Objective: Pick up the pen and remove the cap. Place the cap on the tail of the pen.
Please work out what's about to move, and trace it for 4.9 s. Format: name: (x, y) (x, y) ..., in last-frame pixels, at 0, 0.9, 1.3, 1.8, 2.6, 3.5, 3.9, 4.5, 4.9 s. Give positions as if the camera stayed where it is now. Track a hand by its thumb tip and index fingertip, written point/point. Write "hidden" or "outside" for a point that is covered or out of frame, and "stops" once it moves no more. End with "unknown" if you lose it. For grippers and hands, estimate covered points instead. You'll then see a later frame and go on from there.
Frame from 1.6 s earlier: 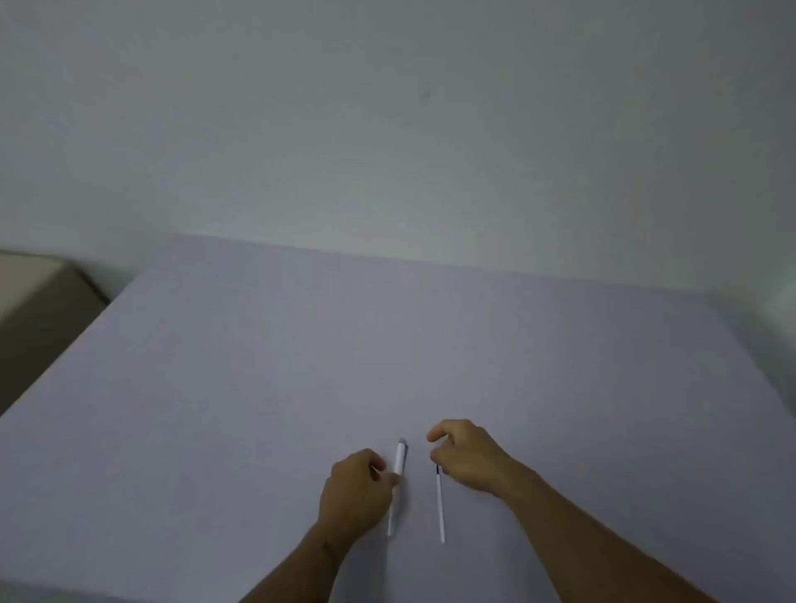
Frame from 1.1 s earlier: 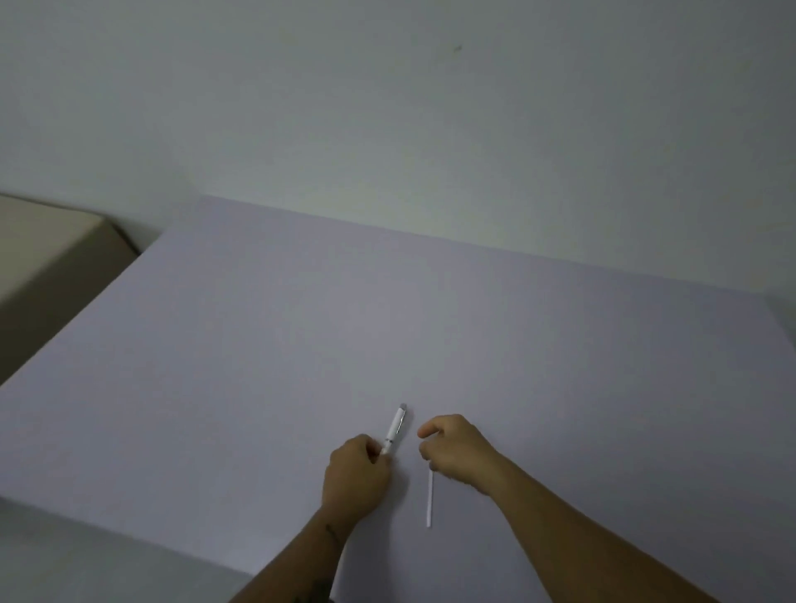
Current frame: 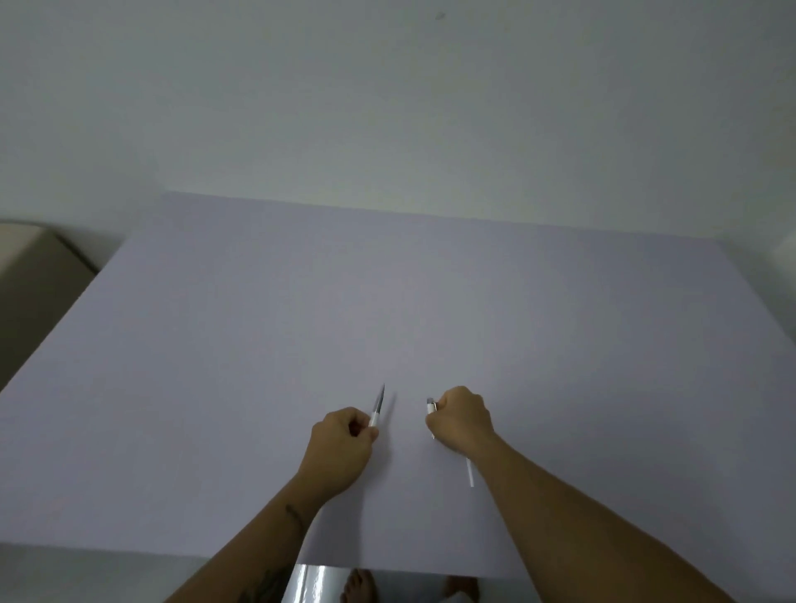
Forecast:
white pen barrel: (373, 423) (399, 404) (404, 395) (395, 385) (393, 384) stops
silver pen tip section: (379, 399) (416, 381) (418, 370) (412, 361) stops
left hand: (370, 427)/(373, 435) (403, 411)/(395, 410) (401, 400)/(403, 405) (389, 389)/(393, 395) (384, 389)/(392, 392) stops
right hand: (433, 408)/(443, 423) (412, 379)/(409, 389) (420, 367)/(406, 371) (413, 365)/(393, 364) (407, 365)/(396, 370) (411, 359)/(391, 354) (411, 359)/(394, 359) (410, 362)/(389, 358) (404, 355)/(395, 365)

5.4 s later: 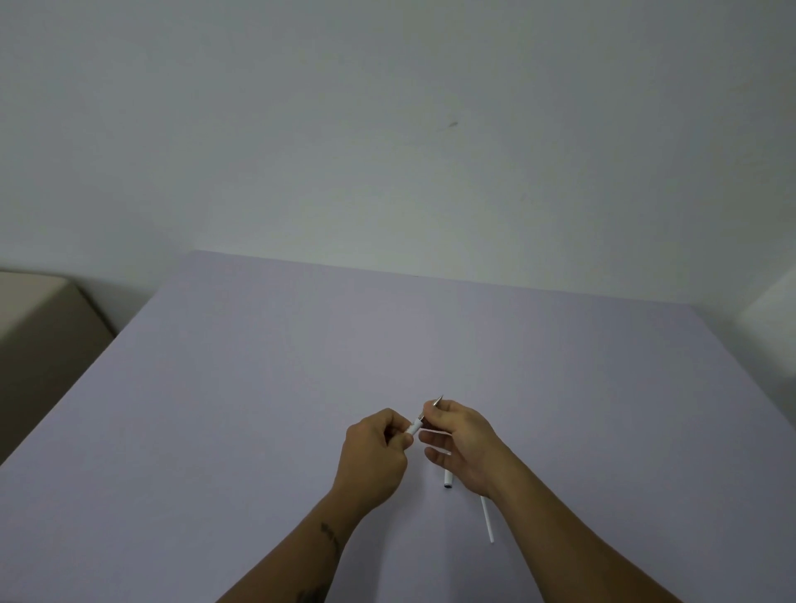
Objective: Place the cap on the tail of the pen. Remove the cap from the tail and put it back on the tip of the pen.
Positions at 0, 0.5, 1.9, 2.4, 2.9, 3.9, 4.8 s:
white pen barrel: (413, 429) (412, 431) (433, 450) (432, 446) (423, 451) (397, 451) (391, 477)
silver pen tip section: (432, 409) (430, 412) (452, 430) (449, 425) (446, 427) (444, 444) (427, 447)
left hand: (405, 435)/(413, 437) (402, 437)/(411, 440) (423, 453)/(433, 456) (423, 450)/(432, 453) (414, 455)/(422, 458) (392, 458)/(394, 462) (388, 476)/(392, 481)
right hand: (425, 408)/(415, 414) (426, 412)/(418, 413) (444, 433)/(438, 434) (447, 431)/(434, 422) (448, 433)/(432, 425) (450, 444)/(442, 436) (439, 419)/(432, 414)

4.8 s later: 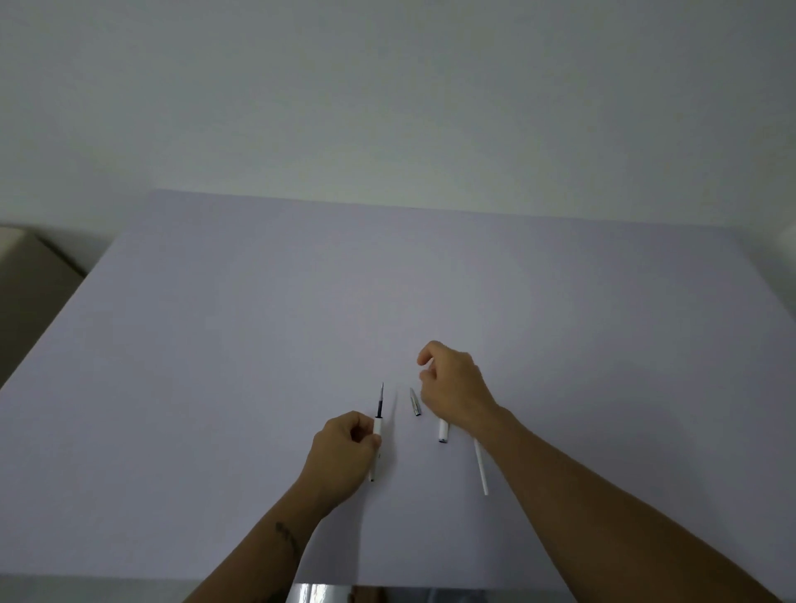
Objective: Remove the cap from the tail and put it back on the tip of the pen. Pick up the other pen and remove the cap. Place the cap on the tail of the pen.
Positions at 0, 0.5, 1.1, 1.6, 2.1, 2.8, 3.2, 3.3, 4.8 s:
white pen barrel: (376, 438) (417, 424) (407, 450) (406, 447) (417, 445) (423, 446) (422, 441) (421, 440) (391, 423)
silver pen tip section: (414, 402) (414, 402) (414, 402) (414, 402) (414, 402) (414, 402) (414, 402) (414, 402) (427, 366)
clear refill with dark ink and yellow band: (381, 403) (427, 392) (471, 401) (464, 450) stops
white refill with black tip: (479, 458) (479, 458) (479, 458) (479, 458) (489, 459) (470, 406) (449, 402) (441, 407) (401, 409)
left hand: (372, 436)/(377, 441) (422, 428)/(413, 432) (402, 451)/(405, 460) (400, 447)/(402, 455) (413, 451)/(411, 458) (416, 449)/(425, 455) (416, 448)/(423, 454) (416, 445)/(417, 450) (391, 431)/(393, 430)
right hand: (429, 373)/(422, 367) (423, 407)/(416, 410) (471, 391)/(468, 400) (459, 441)/(471, 441) (480, 451)/(491, 456) (468, 397)/(474, 411) (446, 391)/(455, 409) (439, 396)/(447, 412) (426, 363)/(416, 373)

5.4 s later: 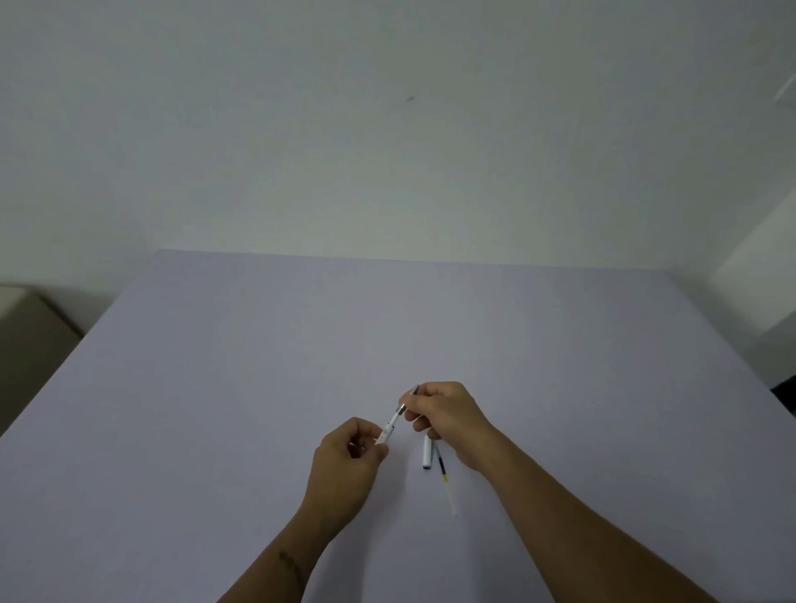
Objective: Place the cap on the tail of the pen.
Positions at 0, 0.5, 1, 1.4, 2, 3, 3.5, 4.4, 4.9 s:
white pen barrel: (383, 438) (394, 429) (400, 440) (402, 442) (398, 440) (388, 436) (393, 428) stops
silver pen tip section: (408, 400) (414, 403) (418, 419) (420, 419) (417, 415) (404, 412) (408, 405) stops
left hand: (383, 443)/(384, 444) (392, 434)/(394, 435) (399, 445)/(402, 448) (400, 447)/(403, 450) (399, 444)/(399, 447) (386, 440)/(389, 442) (391, 433)/(395, 435) stops
right hand: (406, 399)/(399, 409) (408, 407)/(406, 417) (406, 409)/(415, 433) (412, 415)/(418, 427) (412, 415)/(398, 421) (393, 407)/(390, 422) (394, 397)/(395, 414) (406, 403)/(393, 406) (405, 397)/(390, 401)

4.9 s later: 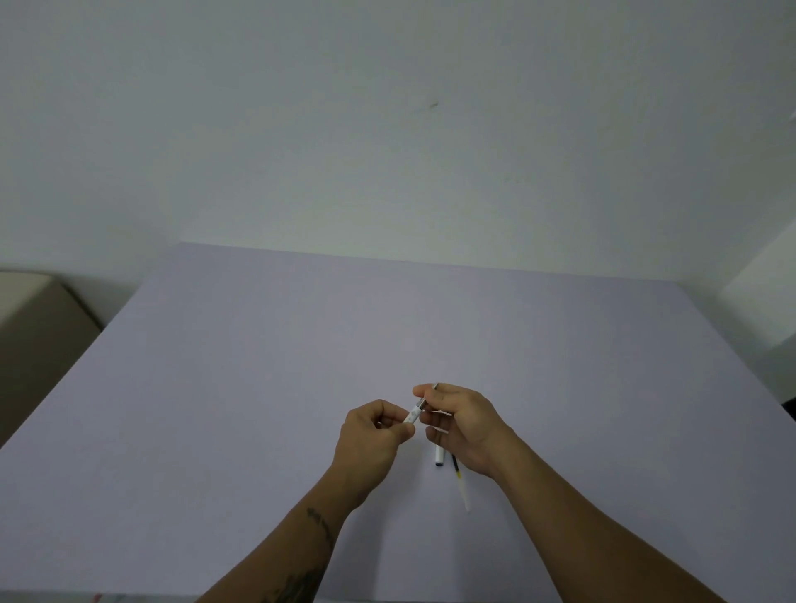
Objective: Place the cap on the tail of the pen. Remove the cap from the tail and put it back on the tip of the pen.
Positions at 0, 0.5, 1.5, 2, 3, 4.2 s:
white pen barrel: (412, 416) (416, 410) (415, 412) (415, 412) (396, 416) (382, 445)
white pen cap with clip: (439, 453) (439, 453) (439, 453) (439, 453) (439, 453) (416, 394)
silver pen tip section: (428, 395) (432, 391) (431, 392) (431, 394) (404, 392) (392, 421)
left hand: (410, 423)/(412, 424) (414, 418)/(417, 418) (412, 418)/(415, 417) (412, 420)/(414, 419) (392, 424)/(397, 425) (380, 453)/(385, 450)
right hand: (424, 393)/(410, 396) (427, 389)/(413, 392) (424, 388)/(413, 395) (421, 390)/(418, 404) (461, 434)/(452, 432) (417, 389)/(414, 402)

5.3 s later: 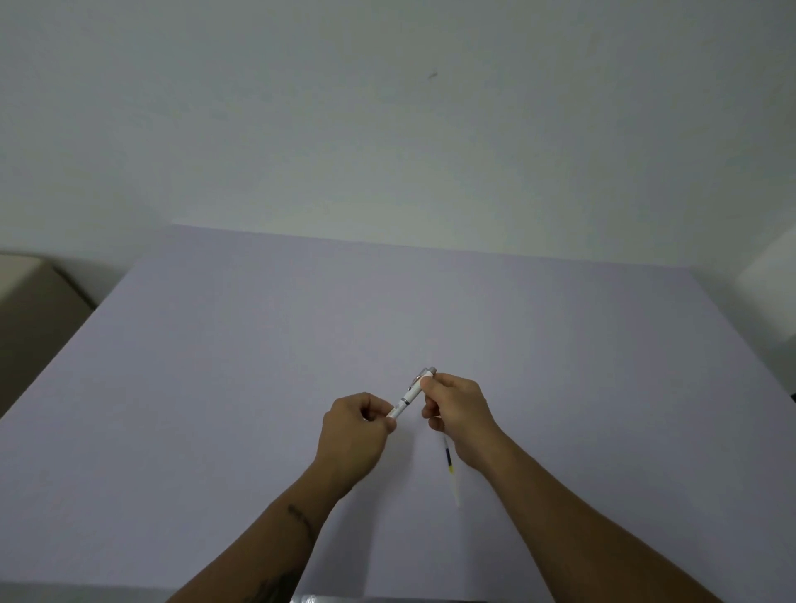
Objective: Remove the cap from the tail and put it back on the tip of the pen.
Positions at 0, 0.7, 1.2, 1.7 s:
white pen barrel: (396, 412) (403, 418) (430, 472) (422, 492)
white pen cap with clip: (419, 384) (425, 384) (429, 418) (417, 429)
left hand: (388, 418)/(395, 415) (405, 423)/(403, 417) (365, 452)/(351, 409) (363, 462)/(348, 419)
right hand: (423, 380)/(408, 387) (412, 393)/(407, 402) (425, 430)/(429, 425) (412, 444)/(419, 425)

